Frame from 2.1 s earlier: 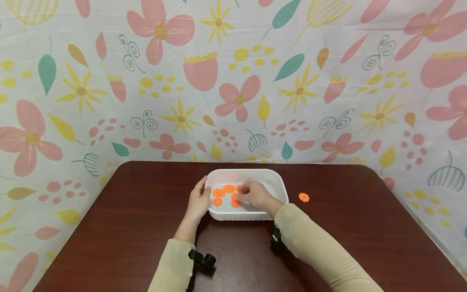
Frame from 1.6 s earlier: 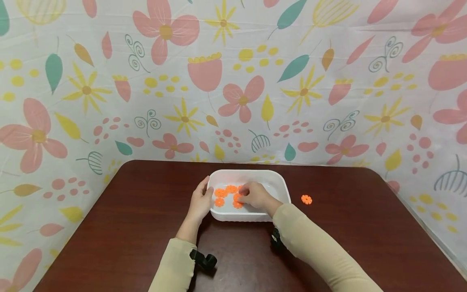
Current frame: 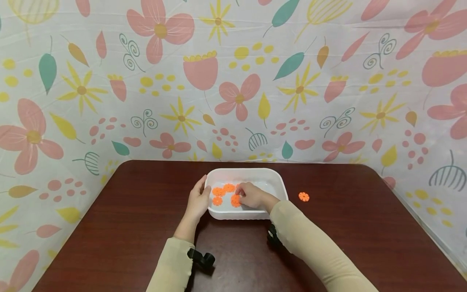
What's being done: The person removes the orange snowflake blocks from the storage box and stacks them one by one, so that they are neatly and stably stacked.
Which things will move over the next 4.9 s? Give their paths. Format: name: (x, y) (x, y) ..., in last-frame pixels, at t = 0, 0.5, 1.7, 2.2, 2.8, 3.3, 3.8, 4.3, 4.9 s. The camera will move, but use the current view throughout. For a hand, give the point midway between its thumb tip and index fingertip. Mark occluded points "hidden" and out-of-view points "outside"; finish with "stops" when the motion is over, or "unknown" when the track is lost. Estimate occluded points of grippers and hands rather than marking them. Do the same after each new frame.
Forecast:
orange snowflake block: (235, 199) (236, 197) (240, 190) (247, 186) (254, 183) (266, 178) (277, 178) (286, 183) (294, 186)
right hand: (246, 198) (245, 196) (249, 188) (257, 184) (264, 180) (276, 176) (287, 175) (297, 180) (305, 184)

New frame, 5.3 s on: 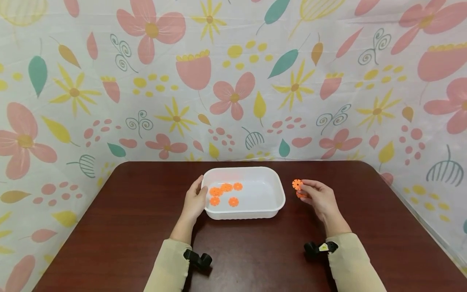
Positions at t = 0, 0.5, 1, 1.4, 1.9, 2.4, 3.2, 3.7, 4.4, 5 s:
orange snowflake block: (297, 184) (302, 187) (304, 189) (304, 192) stops
right hand: (308, 183) (313, 185) (315, 188) (316, 190) (316, 191) (317, 192) (318, 191) (317, 186) (300, 179) (285, 174)

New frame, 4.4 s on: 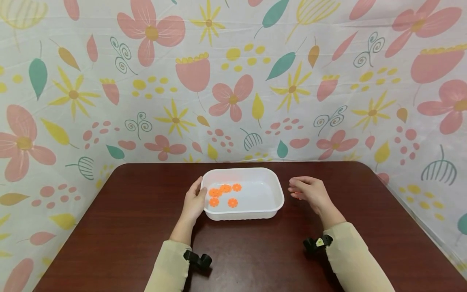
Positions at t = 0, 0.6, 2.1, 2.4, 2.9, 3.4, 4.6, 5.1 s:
right hand: (299, 179) (284, 174) (245, 183) (242, 188) (240, 199) (240, 204) (243, 198) (246, 192)

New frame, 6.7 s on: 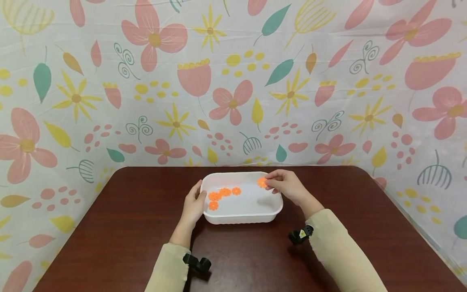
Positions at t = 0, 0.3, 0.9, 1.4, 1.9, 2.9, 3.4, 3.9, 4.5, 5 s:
orange snowflake block: (262, 182) (269, 183) (282, 184) (290, 188) (298, 191) (299, 195) stops
right hand: (272, 180) (279, 180) (293, 182) (301, 187) (308, 189) (311, 193) (312, 194) (313, 193) (311, 185) (302, 180)

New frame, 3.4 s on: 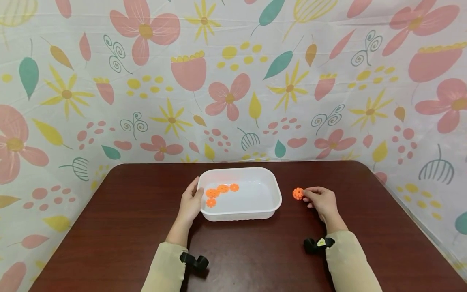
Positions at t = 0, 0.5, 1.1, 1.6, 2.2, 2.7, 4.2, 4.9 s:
right hand: (311, 190) (312, 190) (310, 181) (301, 177) (285, 171) (272, 169) (242, 182) (242, 190)

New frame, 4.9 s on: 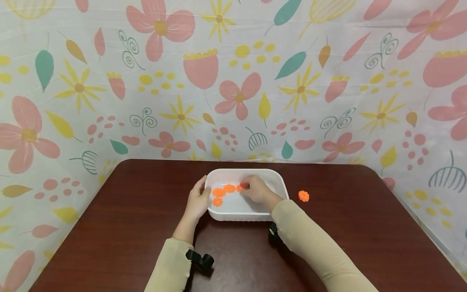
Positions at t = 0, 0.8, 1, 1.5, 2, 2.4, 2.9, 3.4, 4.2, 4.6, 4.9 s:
orange snowflake block: (240, 187) (241, 191) (241, 193) (241, 193) (242, 190) (249, 188) (261, 181) (272, 179) (286, 182) (295, 183) (299, 185)
right hand: (248, 190) (248, 193) (249, 192) (250, 190) (251, 188) (257, 184) (269, 179) (282, 177) (296, 179) (304, 182) (309, 184)

